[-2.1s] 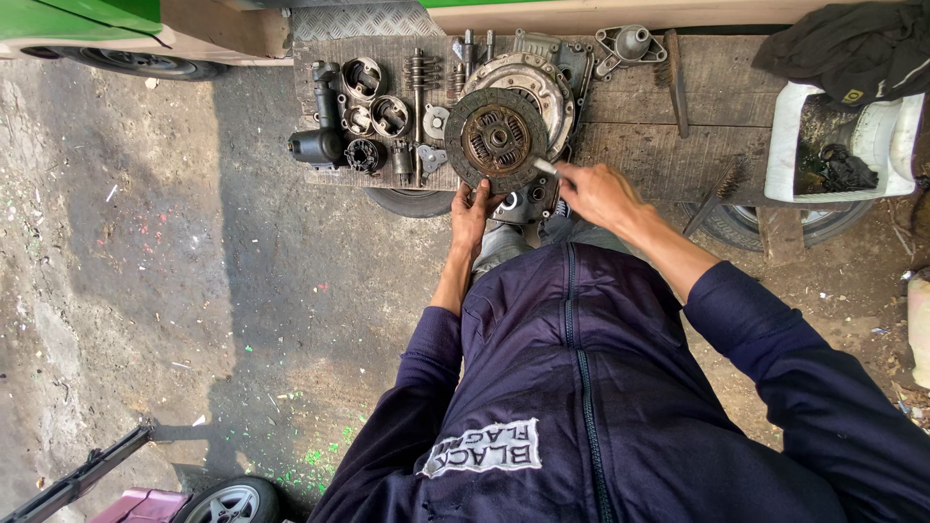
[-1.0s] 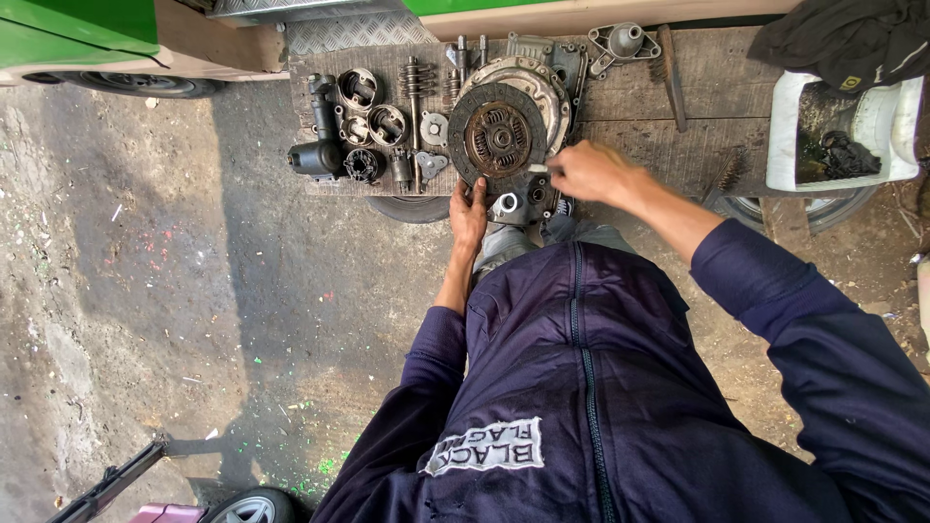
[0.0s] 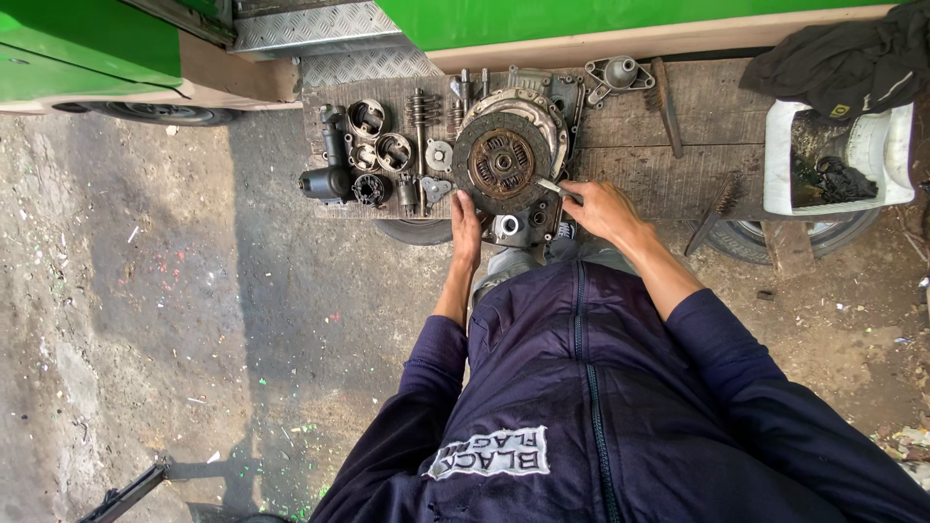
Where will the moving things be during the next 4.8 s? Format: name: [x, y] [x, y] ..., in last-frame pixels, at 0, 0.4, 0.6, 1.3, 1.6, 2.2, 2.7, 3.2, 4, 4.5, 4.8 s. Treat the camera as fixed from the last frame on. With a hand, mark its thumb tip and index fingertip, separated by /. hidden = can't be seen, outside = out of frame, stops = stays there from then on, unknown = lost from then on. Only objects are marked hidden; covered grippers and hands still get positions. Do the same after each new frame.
round clutch disc: [503, 161] [505, 171] [507, 166] [497, 142] [498, 150] [508, 154] [512, 153] [512, 147] [511, 146] [508, 147] [515, 154]
left hand: [460, 192]/[454, 190] [463, 188]/[460, 186] [471, 185]/[457, 178] [481, 176]/[456, 169] [485, 189]/[467, 179] [496, 182]/[468, 176] [498, 183]/[475, 176] [495, 178]/[469, 172] [495, 179]/[471, 170] [495, 186]/[470, 179] [479, 179]/[480, 180]
right hand: [564, 206]/[564, 192] [564, 204]/[563, 187] [574, 195]/[572, 180] [552, 192]/[549, 181] [553, 196]/[549, 189] [563, 201]/[555, 189] [578, 201]/[577, 188] [576, 193]/[572, 184] [553, 194]/[548, 183] [562, 207]/[555, 192] [584, 194]/[575, 180]

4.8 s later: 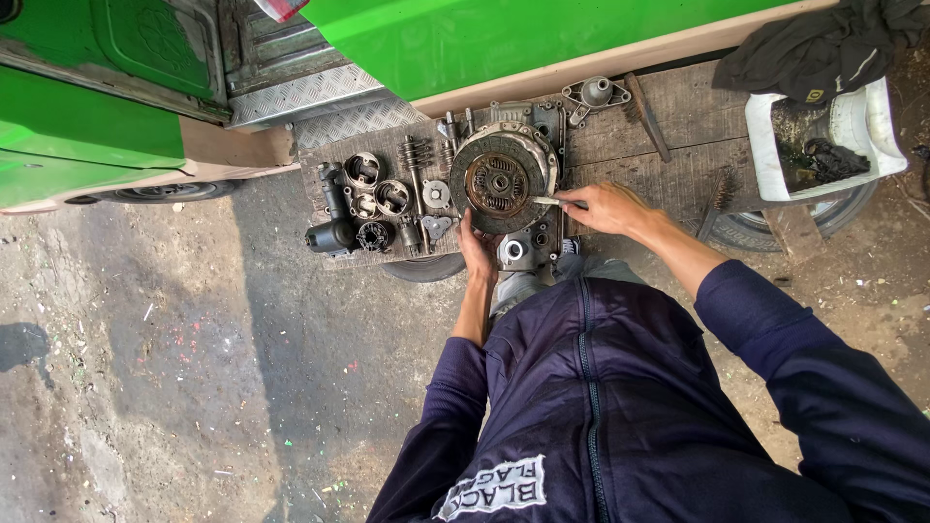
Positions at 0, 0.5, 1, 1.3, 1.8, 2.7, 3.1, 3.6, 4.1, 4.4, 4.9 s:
round clutch disc: [498, 183] [497, 186] [492, 177] [490, 173] [485, 175] [492, 174] [504, 169] [506, 173] [522, 147] stops
small thin cleaning brush: [557, 202] [559, 205] [529, 223] [530, 216] [543, 201] [520, 204] [504, 139] [503, 188] [542, 129] [568, 97] [556, 104]
left hand: [466, 212]/[469, 212] [460, 209]/[457, 210] [472, 210]/[474, 209] [475, 206]/[479, 200] [470, 207]/[474, 202] [465, 206]/[477, 198] [482, 193]/[485, 190] [480, 187]/[475, 188] [506, 144]/[493, 143] [505, 155]/[493, 154] [503, 152]/[492, 150]
right hand: [568, 213]/[559, 201] [565, 217]/[558, 203] [538, 235]/[534, 221] [538, 225]/[534, 212] [547, 220]/[542, 205] [532, 211]/[526, 203] [519, 147]/[513, 136] [535, 196]/[508, 173] [560, 132]/[552, 101] [588, 100]/[592, 82] [570, 108]/[578, 78]

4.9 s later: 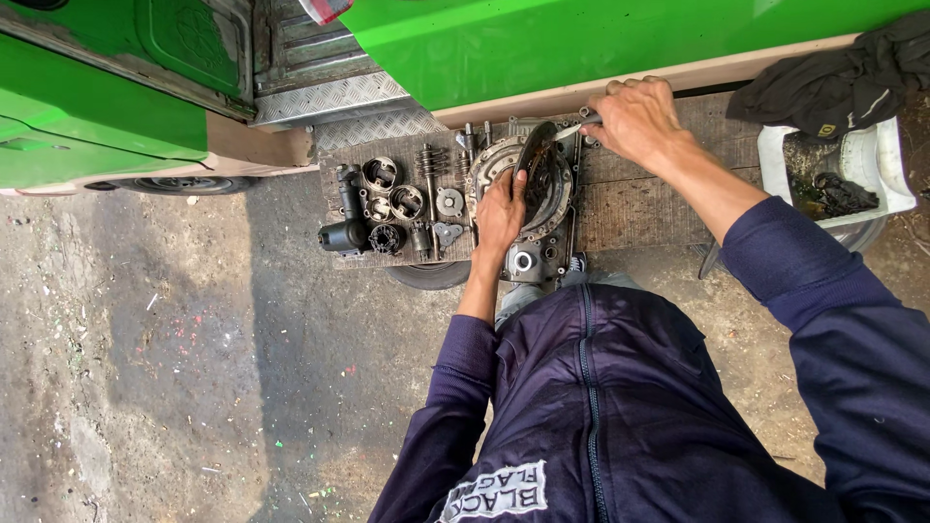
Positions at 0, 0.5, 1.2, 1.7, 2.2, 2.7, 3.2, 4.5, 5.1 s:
small thin cleaning brush: [575, 128] [585, 129] [586, 135] [587, 139] [550, 176] [552, 177] [561, 163] [554, 140] [543, 165]
left hand: [520, 170]/[509, 168] [528, 177]/[516, 171] [529, 176]/[519, 172] [526, 182]/[514, 176] [496, 179]/[487, 179] [496, 177]/[479, 176] [500, 176]/[483, 175] [512, 167]/[501, 165] [516, 168]/[510, 169]
right hand: [589, 133]/[599, 105] [590, 136]/[600, 113] [577, 127]/[593, 134] [598, 143]/[618, 127] [556, 188]/[551, 163] [559, 184]/[552, 173] [565, 172]/[560, 164] [572, 140]/[569, 131] [559, 169]/[554, 152]

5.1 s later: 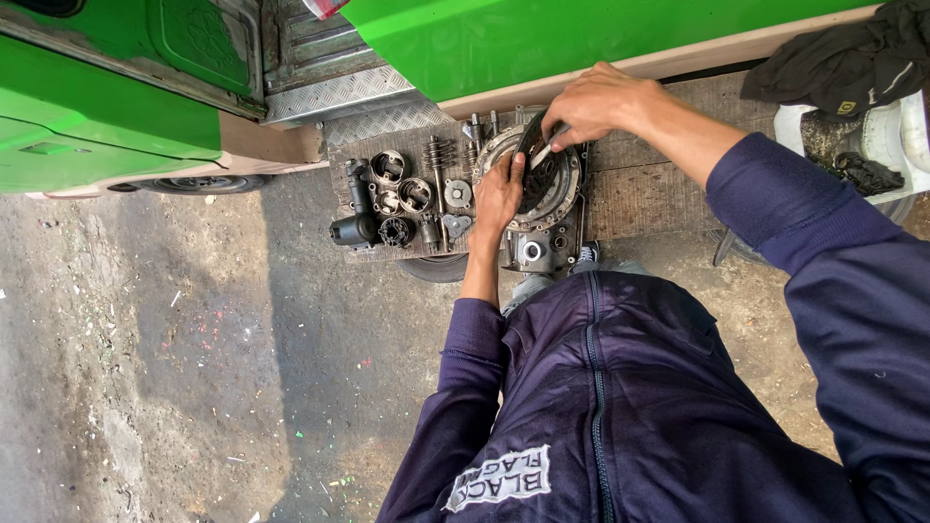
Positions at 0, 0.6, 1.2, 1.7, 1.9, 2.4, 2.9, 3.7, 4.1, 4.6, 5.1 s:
small thin cleaning brush: [546, 150] [574, 107] [568, 113] [570, 113] [555, 118] [556, 123] [557, 130] [539, 133] [527, 132] [553, 115] [537, 116]
left hand: [519, 153]/[513, 155] [525, 152]/[512, 150] [527, 158]/[519, 159] [525, 156]/[512, 154] [519, 158]/[508, 158] [493, 154]/[482, 155] [493, 156]/[479, 156] [488, 154]/[477, 158] [498, 148]/[489, 153] stops
right hand: [562, 153]/[557, 136] [589, 115]/[598, 90] [581, 118]/[599, 95] [581, 119]/[614, 104] [569, 119]/[601, 101] [558, 132]/[564, 115] [562, 134]/[567, 125] [557, 128]/[561, 119] [545, 122]/[555, 114] [562, 110]/[559, 95] [553, 113]/[548, 105]

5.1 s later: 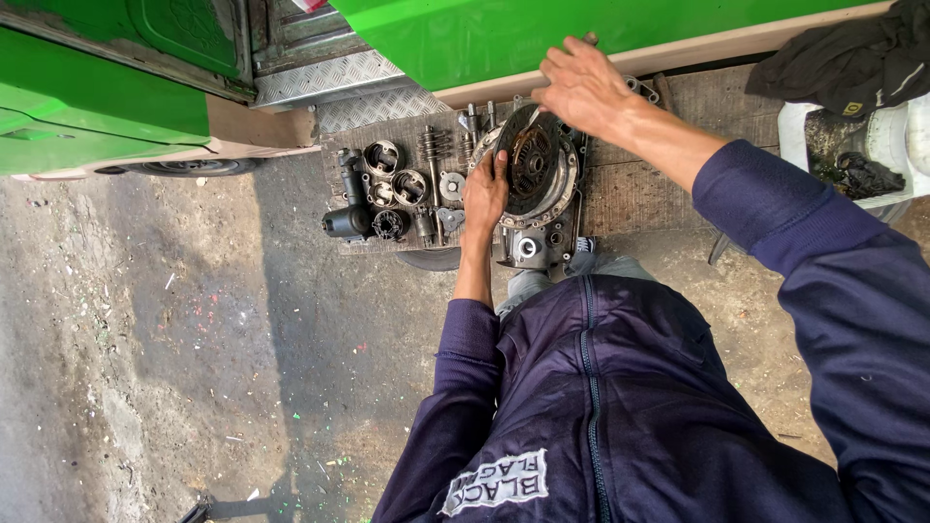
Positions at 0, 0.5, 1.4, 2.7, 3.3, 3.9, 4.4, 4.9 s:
round clutch disc: [529, 158] [532, 160] [515, 166] [520, 180] stops
small thin cleaning brush: [536, 112] [532, 115] [576, 150] [560, 224] [550, 223] [570, 190] [541, 219] [505, 192]
left hand: [501, 148]/[490, 148] [505, 147]/[497, 148] [480, 161]/[471, 162] [474, 180]/[479, 183] [479, 194]/[486, 191] [479, 194]/[480, 191] [480, 194]/[483, 190] [487, 190]/[495, 187]
right hand: [553, 109]/[548, 100] [547, 110]/[544, 99] [585, 149]/[588, 142] [589, 235]/[563, 216] [568, 246]/[554, 225] [593, 206]/[567, 195] [563, 228]/[554, 222] [523, 204]/[510, 194]

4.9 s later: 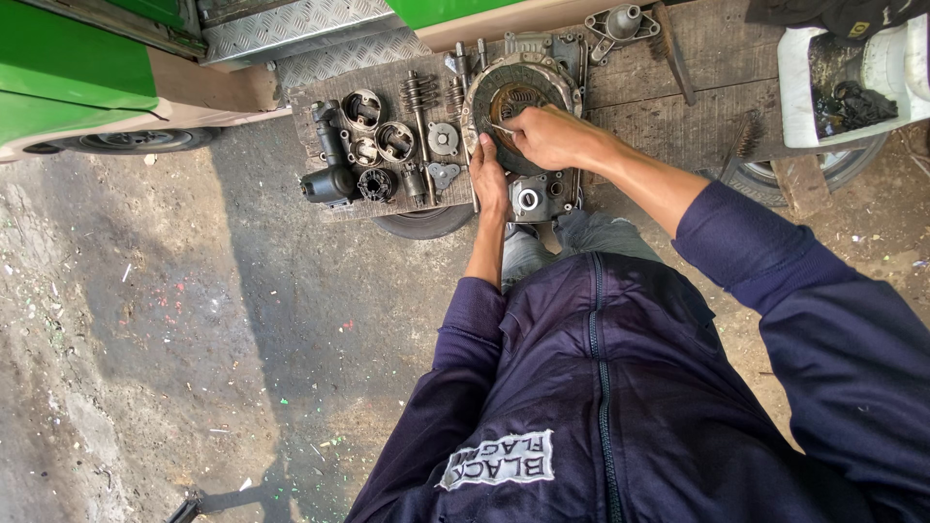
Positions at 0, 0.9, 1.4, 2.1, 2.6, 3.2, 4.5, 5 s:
round clutch disc: [519, 116] [523, 117] [521, 120] [520, 122] [549, 117] [642, 98] [694, 43] [695, 37]
small thin cleaning brush: [504, 131] [570, 155] [574, 164] [572, 119] [625, 128] [671, 127] [657, 150] [657, 150]
dark cloth rag: [831, 15] [831, 15] [831, 15] [831, 15] [831, 15] [831, 15] outside outside
left hand: [482, 135]/[489, 133] [480, 136]/[484, 133] [479, 144]/[483, 140] [477, 145]/[475, 145] [500, 131]/[499, 130] [612, 88]/[596, 97] [660, 37]/[632, 57] [675, 30]/[658, 42]
right hand: [525, 141]/[510, 134] [588, 187]/[573, 158] [593, 178]/[582, 161] [581, 128]/[570, 111] [632, 142]/[638, 131] [668, 132]/[683, 131] outside [736, 1]/outside

